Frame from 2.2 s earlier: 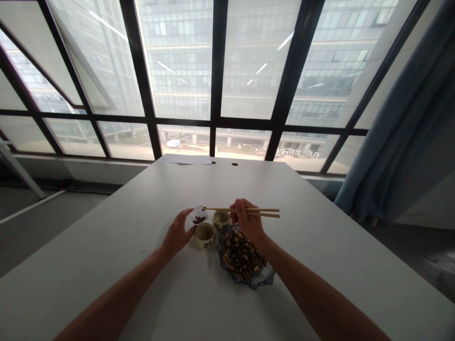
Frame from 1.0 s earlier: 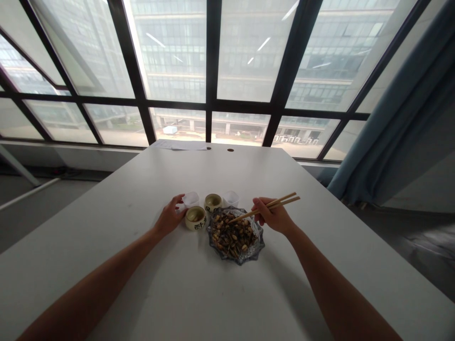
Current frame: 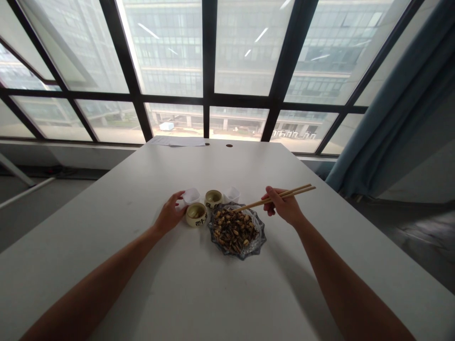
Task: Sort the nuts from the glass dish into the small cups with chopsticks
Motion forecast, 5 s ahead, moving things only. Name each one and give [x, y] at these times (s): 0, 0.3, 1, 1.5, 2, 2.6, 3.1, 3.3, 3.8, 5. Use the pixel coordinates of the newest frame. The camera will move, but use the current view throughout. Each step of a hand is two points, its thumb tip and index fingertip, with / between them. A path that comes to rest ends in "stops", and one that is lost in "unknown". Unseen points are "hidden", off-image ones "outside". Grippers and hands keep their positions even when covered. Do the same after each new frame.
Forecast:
pair of wooden chopsticks: [274, 199] [274, 198] [272, 199] [269, 200] [222, 186] [273, 193] [263, 201] [266, 200] stops
right hand: [266, 186]/[262, 200] [266, 187]/[263, 200] [265, 187]/[262, 200] [265, 188]/[261, 201] [208, 182]/[212, 193] [261, 182]/[259, 197] [250, 195]/[253, 207] [254, 191]/[254, 204] [258, 190]/[256, 203] [271, 189]/[265, 201]

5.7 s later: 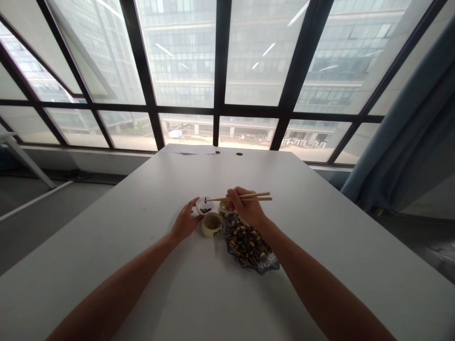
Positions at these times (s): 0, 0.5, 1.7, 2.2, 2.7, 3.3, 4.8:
pair of wooden chopsticks: [240, 198] [285, 200] [282, 216] [282, 212] [268, 223] [277, 220] [285, 210]
left hand: [203, 214]/[199, 198] [202, 214]/[198, 196] [212, 239]/[210, 211] [213, 238]/[212, 213] [214, 240]/[214, 214] [213, 238]/[212, 213] [212, 237]/[210, 212]
right hand: [227, 191]/[227, 203] [274, 189]/[269, 203] [274, 203]/[270, 218] [280, 197]/[278, 211] [263, 210]/[255, 222] [269, 206]/[264, 221] [285, 195]/[278, 209]

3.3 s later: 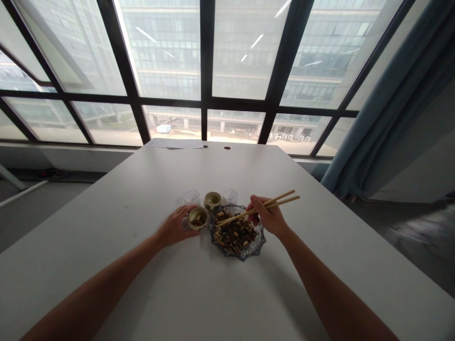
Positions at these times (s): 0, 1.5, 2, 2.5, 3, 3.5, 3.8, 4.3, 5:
pair of wooden chopsticks: [257, 209] [267, 200] [271, 199] [274, 211] [276, 199] [273, 199] [253, 193] [242, 184] [255, 205]
small clear plastic cup: [192, 197] [192, 197] [192, 197] [192, 197] [192, 197] [186, 201] [186, 201] [183, 201] [195, 198]
left hand: [199, 231]/[198, 206] [198, 230]/[196, 206] [198, 230]/[196, 206] [197, 230]/[196, 206] [185, 207]/[187, 197] [187, 209]/[185, 210] [189, 209]/[184, 196] stops
right hand: [250, 196]/[246, 211] [266, 186]/[261, 200] [273, 183]/[267, 197] [259, 199]/[255, 210] [272, 186]/[264, 198] [274, 185]/[265, 198] [251, 179]/[243, 192] [234, 174]/[230, 188] [246, 197]/[245, 210]

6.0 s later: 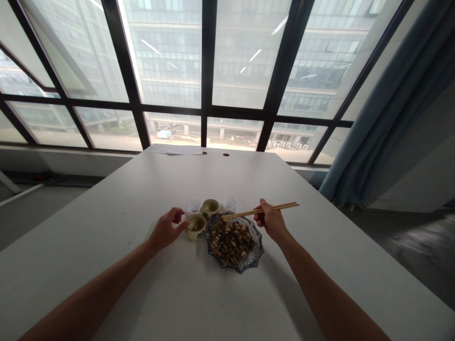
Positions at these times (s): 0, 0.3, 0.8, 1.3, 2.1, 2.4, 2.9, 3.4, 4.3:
pair of wooden chopsticks: [260, 210] [268, 212] [264, 208] [244, 219] [255, 218] [259, 213] stops
left hand: [187, 220]/[184, 216] [196, 241]/[193, 219] [196, 238]/[191, 227] [196, 238]/[191, 225] [190, 224]/[186, 215] [189, 222]/[187, 212] [190, 222]/[189, 214] [190, 222]/[190, 214] [196, 233]/[193, 212]
right hand: [258, 195]/[256, 210] [265, 198]/[257, 210] [266, 194]/[256, 207] [243, 207]/[235, 217] [245, 208]/[244, 221] [258, 198]/[254, 213] stops

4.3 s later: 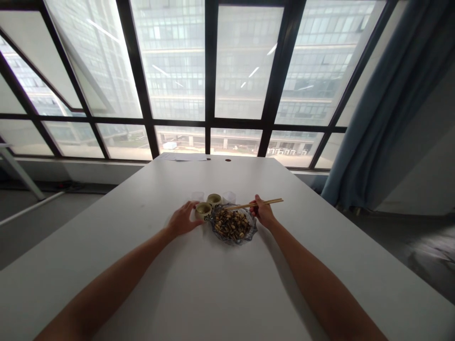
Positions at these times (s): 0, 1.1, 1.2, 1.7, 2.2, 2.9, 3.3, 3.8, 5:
pair of wooden chopsticks: [255, 205] [249, 197] [248, 196] [252, 196] [250, 193] [245, 184] [247, 195] stops
left hand: [203, 220]/[200, 204] [193, 203]/[194, 191] [195, 204]/[197, 190] [199, 205]/[197, 192] [196, 206]/[198, 192] [198, 206]/[197, 192] [198, 205]/[195, 192] [198, 203]/[195, 193] [196, 199]/[196, 194]
right hand: [255, 192]/[252, 203] [241, 190]/[242, 201] [240, 190]/[241, 201] [247, 188]/[246, 199] [249, 183]/[244, 195] [240, 175]/[237, 186] [238, 189]/[240, 201] [240, 190]/[240, 202] [243, 189]/[242, 202]

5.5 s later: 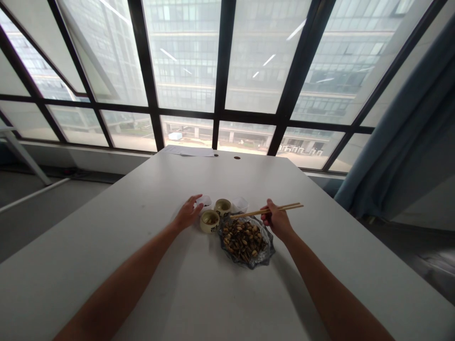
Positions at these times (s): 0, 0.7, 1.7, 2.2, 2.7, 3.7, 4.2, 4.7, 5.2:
pair of wooden chopsticks: [267, 211] [268, 208] [270, 205] [272, 211] [272, 212] [271, 213] [274, 210] [297, 198] [301, 198]
left hand: [202, 203]/[203, 195] [223, 214]/[227, 200] [224, 214]/[228, 198] [224, 210]/[227, 198] [216, 224]/[223, 219] [217, 224]/[223, 219] [217, 223]/[224, 218] [242, 210]/[239, 196] [242, 206]/[246, 187]
right hand: [267, 197]/[262, 210] [274, 195]/[266, 206] [268, 194]/[258, 204] [267, 196]/[263, 213] [264, 198]/[262, 215] [259, 204]/[262, 218] [266, 197]/[265, 213] [299, 184]/[287, 196] [312, 186]/[297, 195]

